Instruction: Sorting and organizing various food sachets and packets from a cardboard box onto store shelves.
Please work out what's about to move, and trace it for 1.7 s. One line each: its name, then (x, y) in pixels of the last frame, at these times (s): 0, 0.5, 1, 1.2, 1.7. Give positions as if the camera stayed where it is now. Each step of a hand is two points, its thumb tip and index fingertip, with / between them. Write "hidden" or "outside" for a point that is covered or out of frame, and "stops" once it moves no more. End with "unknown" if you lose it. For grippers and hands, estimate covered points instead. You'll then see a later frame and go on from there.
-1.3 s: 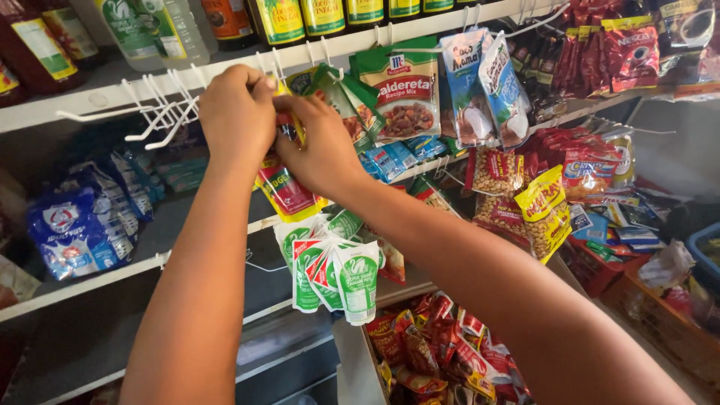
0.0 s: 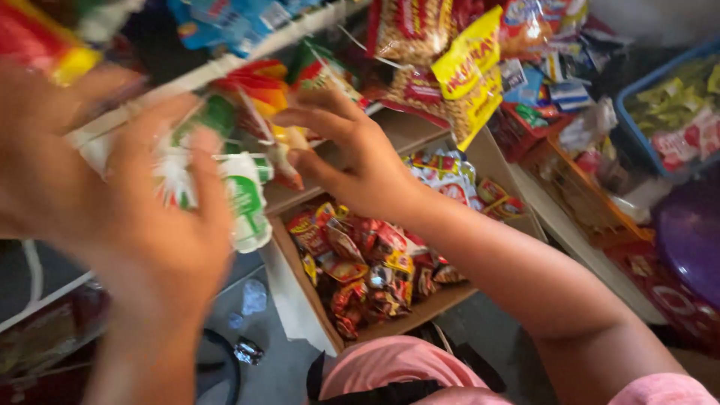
strip of red and white soy sauce sachets: hidden (440, 192) (438, 215) (439, 221) (435, 223)
left hand: (204, 166)/(197, 137) (423, 223)/(419, 214) (425, 228)/(421, 217) (418, 218)/(415, 211) (414, 231)/(408, 222)
right hand: (292, 161)/(277, 120) (423, 232)/(416, 227) (433, 240)/(429, 233) (433, 244)/(430, 241) (432, 254)/(427, 252)

